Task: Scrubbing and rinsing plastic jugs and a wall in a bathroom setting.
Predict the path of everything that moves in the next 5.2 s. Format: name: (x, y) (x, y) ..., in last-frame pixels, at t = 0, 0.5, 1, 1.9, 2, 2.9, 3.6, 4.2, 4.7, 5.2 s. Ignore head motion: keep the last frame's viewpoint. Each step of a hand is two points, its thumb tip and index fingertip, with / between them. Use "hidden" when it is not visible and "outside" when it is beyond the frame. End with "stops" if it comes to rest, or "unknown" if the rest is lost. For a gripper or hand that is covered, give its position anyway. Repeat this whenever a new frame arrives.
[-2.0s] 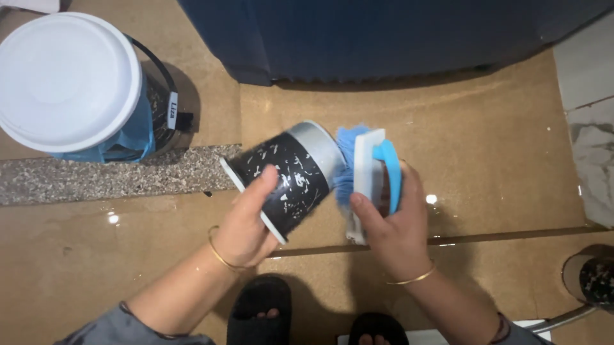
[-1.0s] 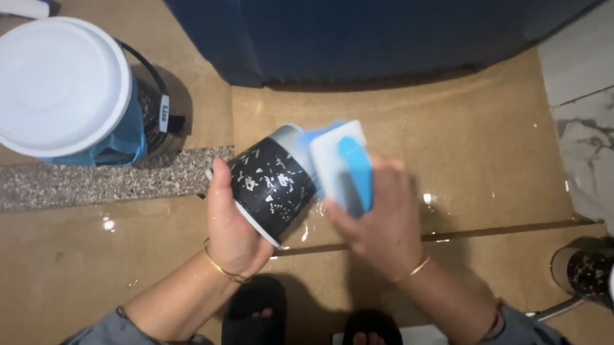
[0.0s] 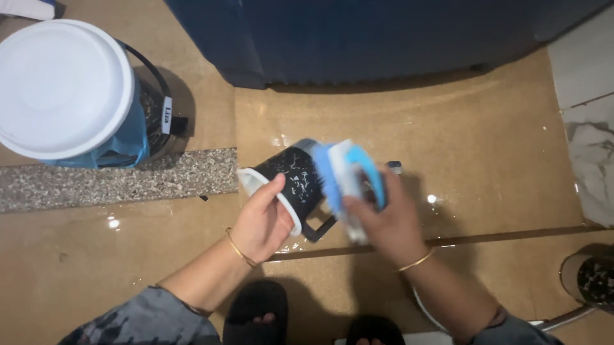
black patterned plastic jug: (291, 184) (286, 177) (291, 169) (278, 163) (277, 167) (274, 194) (278, 194) (315, 180) (315, 199) (302, 220)
blue and white scrub brush: (345, 187) (327, 184) (301, 207) (368, 184) (375, 172) (333, 180) (344, 176) (327, 239) (310, 259) (299, 280)
left hand: (271, 172)/(294, 161) (254, 161)/(297, 168) (255, 165)/(291, 172) (239, 154)/(263, 152) (239, 154)/(256, 154) (245, 167)/(258, 169) (249, 170)/(260, 174) (294, 218)/(306, 211) (302, 217)/(289, 173) (282, 195)/(290, 188)
right hand: (346, 198)/(365, 164) (329, 200)/(328, 162) (324, 212)/(333, 169) (366, 197)/(379, 172) (373, 189)/(389, 155) (329, 214)/(349, 174) (341, 197)/(361, 156) (342, 259)/(328, 221) (327, 282)/(315, 230) (317, 302)/(301, 258)

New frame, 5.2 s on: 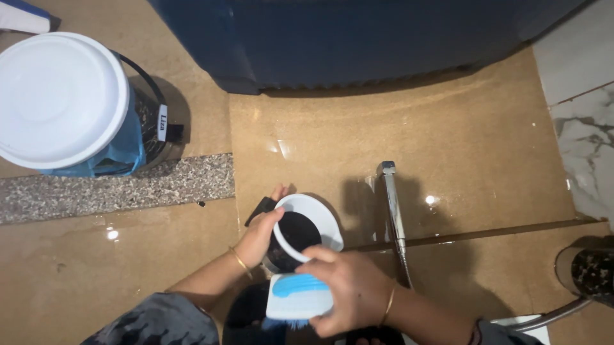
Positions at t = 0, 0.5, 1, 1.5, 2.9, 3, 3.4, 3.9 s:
black patterned plastic jug: (300, 233) (308, 240) (271, 272) (245, 284) (248, 309) (252, 294) (208, 267) (233, 322)
blue and white scrub brush: (299, 297) hidden hidden hidden hidden hidden (256, 316) hidden
left hand: (279, 209)/(286, 201) (345, 275)/(344, 201) (309, 208)/(314, 231) (253, 280)/(236, 236) (274, 238)/(277, 267) (273, 241)/(271, 262) (247, 290)/(247, 239) (257, 253)/(264, 273)
right hand: (318, 319)/(301, 274) (322, 263)/(324, 217) (313, 282)/(311, 275) (251, 297)/(246, 287) (283, 307)/(272, 302) (280, 287)/(276, 285) (233, 286)/(238, 261) (247, 311)/(240, 315)

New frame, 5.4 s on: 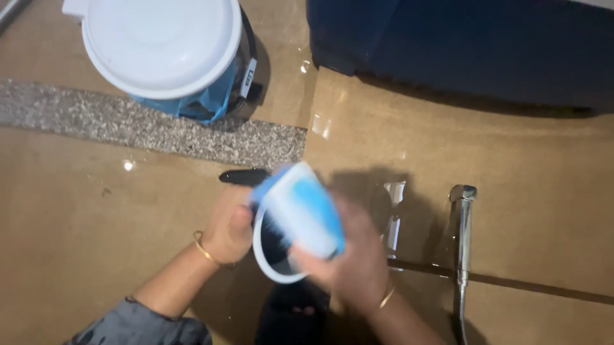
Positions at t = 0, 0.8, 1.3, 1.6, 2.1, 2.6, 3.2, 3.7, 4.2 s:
black patterned plastic jug: (272, 238) (256, 194) (259, 209) (239, 226) (258, 211) (262, 186) (295, 229) (282, 210) (301, 216)
blue and white scrub brush: (300, 213) (334, 217) (382, 197) (384, 198) (387, 196) (350, 227) (307, 293) (310, 276) (312, 261)
left hand: (242, 221)/(290, 180) (228, 212)/(234, 130) (187, 146)/(256, 125) (181, 137)/(267, 126) (167, 232)/(234, 103) (262, 246)/(264, 144) (320, 251)/(324, 182) (324, 205)/(324, 176) (324, 222)/(327, 173)
right hand: (296, 252)/(315, 199) (332, 222)/(346, 195) (378, 199)/(390, 176) (379, 201)/(393, 176) (383, 205)/(400, 178) (336, 252)/(366, 214) (293, 260)/(283, 244) (308, 225)/(299, 221) (299, 236)/(292, 220)

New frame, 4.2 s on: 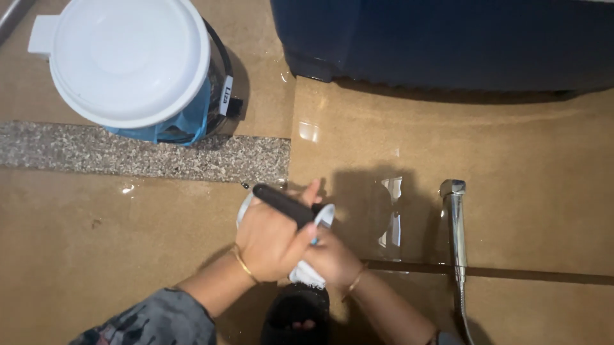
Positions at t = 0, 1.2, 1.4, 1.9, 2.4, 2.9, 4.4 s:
black patterned plastic jug: (291, 225) (270, 202) (276, 210) (278, 217) (279, 212) (272, 210) (269, 204)
blue and white scrub brush: (309, 268) (317, 206) (329, 203) (328, 186) (339, 202) (355, 214) (355, 214)
chrome hand sprayer with hose: (456, 217) (456, 217) (456, 217) (456, 217) (456, 217) (424, 200) (411, 224)
left hand: (313, 230)/(314, 181) (258, 176)/(256, 186) (245, 169)/(273, 180) (229, 185)/(255, 188) (231, 178)/(262, 185) (227, 176)/(256, 184) (221, 174)/(245, 176)
right hand: (293, 244)/(285, 229) (316, 236)/(333, 210) (316, 237)/(345, 188) (315, 208)/(326, 194) (349, 212)/(374, 191) (409, 210)/(413, 208) (397, 236)/(400, 228)

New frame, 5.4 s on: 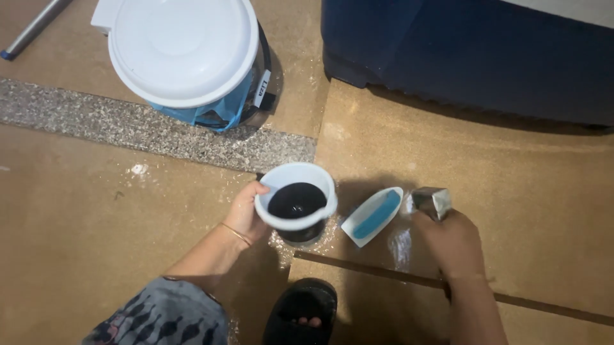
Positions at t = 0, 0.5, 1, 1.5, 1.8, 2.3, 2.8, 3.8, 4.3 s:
black patterned plastic jug: (296, 203) (296, 220) (288, 236) (288, 203) (297, 251) (279, 222) (284, 214) (276, 203) (276, 194)
blue and white scrub brush: (373, 217) (369, 221) (334, 239) (314, 274) (320, 250) (316, 255) (367, 210) stops
chrome hand sprayer with hose: (434, 209) (432, 210) (432, 210) (432, 210) (432, 210) (432, 210) (424, 203) (392, 232) (400, 232)
left hand: (264, 186)/(289, 183) (266, 165)/(301, 172) (295, 200)/(289, 211) (319, 225)/(317, 171) (312, 227)/(300, 227) (284, 203)/(266, 211) (254, 185)/(280, 161) (231, 151)/(273, 162) (241, 166)/(265, 167)
right hand: (416, 215)/(430, 219) (378, 234)/(375, 192) (339, 259)/(340, 216) (294, 272)/(300, 248) (319, 255)/(316, 239) (308, 263)/(301, 236) (411, 221)/(429, 202) (372, 243)/(373, 226) (379, 242)/(384, 216)

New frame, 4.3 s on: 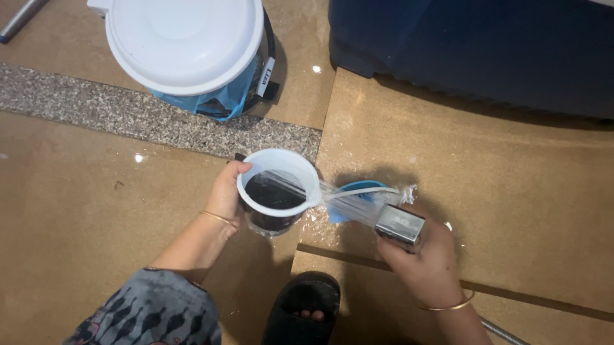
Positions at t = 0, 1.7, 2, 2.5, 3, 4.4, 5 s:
black patterned plastic jug: (277, 191) (467, 172) stops
blue and white scrub brush: (363, 199) (363, 199) (363, 199) (363, 199) (363, 199) (354, 166) (314, 150)
chrome hand sprayer with hose: (402, 230) outside (480, 278) (422, 270) (389, 178) hidden (386, 185)
pedal bin with white lid and blue liner: (192, 46) (192, 46) (224, 39) (226, 89) (253, 120) (279, 177) (287, 183)
left hand: (243, 163)/(266, 164) (378, 166)/(374, 170) (294, 113)/(283, 70) (265, 148)/(242, 89) (255, 179)/(220, 127) (246, 195)/(232, 168) (264, 213)/(250, 180)
right hand: (380, 241)/(386, 214) (466, 314)/(487, 313) (423, 257)/(438, 247) (385, 258)/(398, 238) (380, 211)/(400, 177) (346, 216)/(388, 159) (296, 183)/(318, 137)

